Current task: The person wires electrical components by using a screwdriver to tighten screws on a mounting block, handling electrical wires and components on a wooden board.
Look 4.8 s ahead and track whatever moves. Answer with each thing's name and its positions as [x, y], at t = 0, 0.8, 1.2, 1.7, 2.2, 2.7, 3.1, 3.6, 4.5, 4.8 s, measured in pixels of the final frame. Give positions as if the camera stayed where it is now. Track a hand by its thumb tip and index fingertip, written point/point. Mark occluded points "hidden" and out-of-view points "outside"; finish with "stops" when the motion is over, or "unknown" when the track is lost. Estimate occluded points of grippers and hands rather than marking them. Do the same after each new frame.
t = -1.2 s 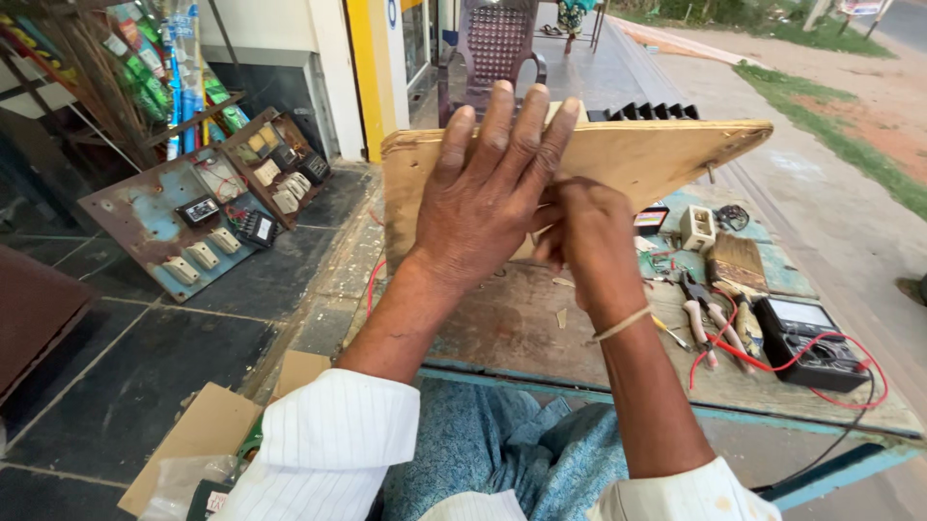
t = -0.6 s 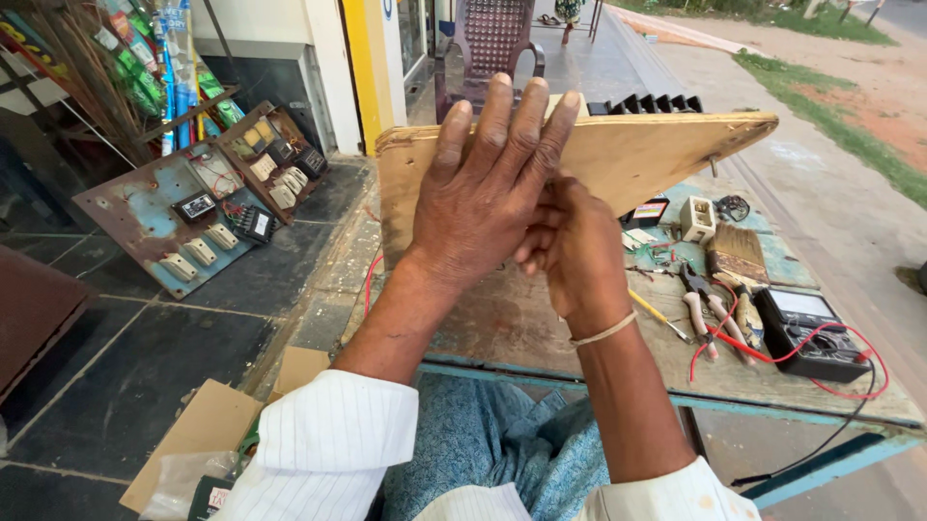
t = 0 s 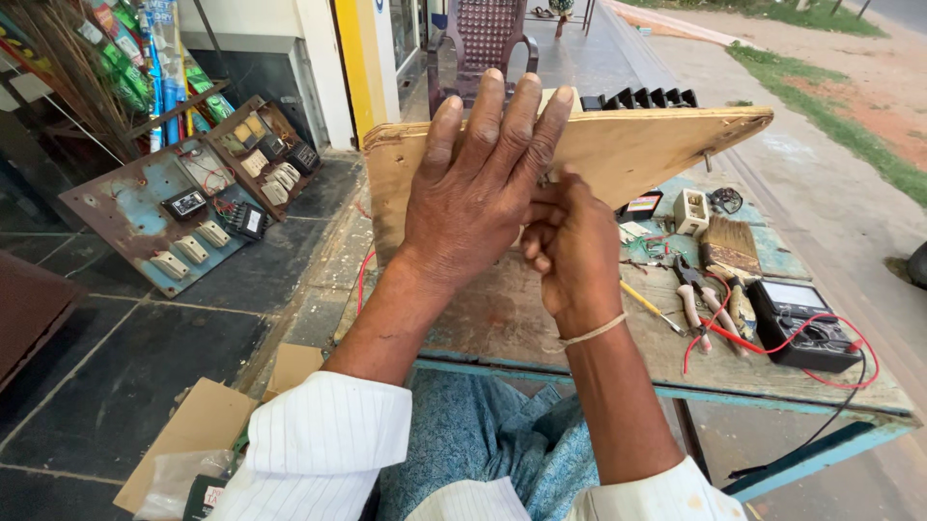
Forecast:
left hand: [557, 199]/[558, 100] [531, 166]/[557, 104] [544, 170]/[560, 105] [538, 174]/[557, 104] [519, 167]/[554, 101] [533, 169]/[551, 99] [524, 166]/[553, 99] [528, 168]/[549, 101] [533, 172]/[551, 102] [513, 155]/[553, 94]
right hand: [571, 167]/[535, 193] [541, 178]/[535, 195] [559, 171]/[530, 206] [558, 174]/[546, 194] [544, 187]/[541, 196] [549, 173]/[534, 199] [554, 178]/[545, 195] [548, 174]/[531, 197] [548, 180]/[532, 199] [571, 177]/[564, 189]

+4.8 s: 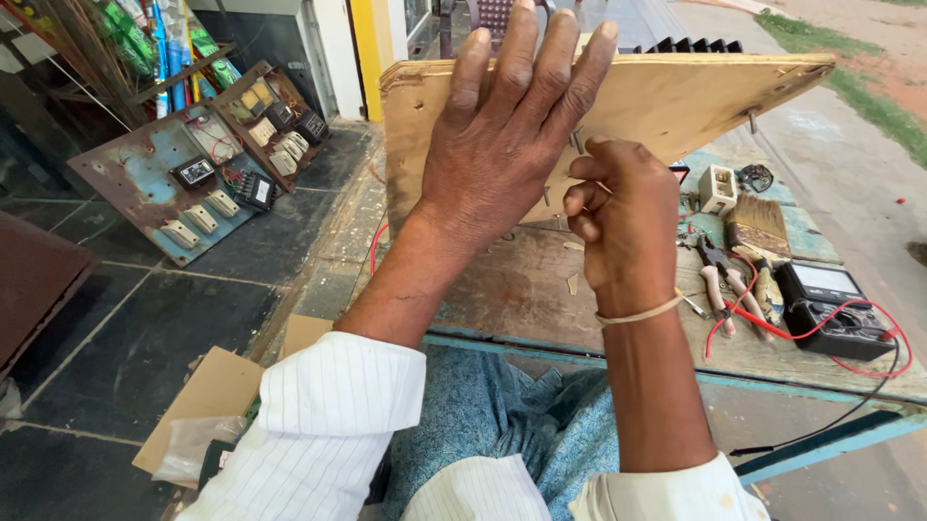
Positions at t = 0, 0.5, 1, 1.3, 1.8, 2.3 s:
left hand: [540, 113]/[591, 41] [553, 112]/[593, 37] [553, 109]/[596, 37] [556, 115]/[595, 35] stops
right hand: [602, 139]/[594, 153] [567, 130]/[580, 129] [563, 122]/[578, 128] [559, 129]/[576, 132] [563, 130]/[577, 133] [579, 129]/[572, 135]

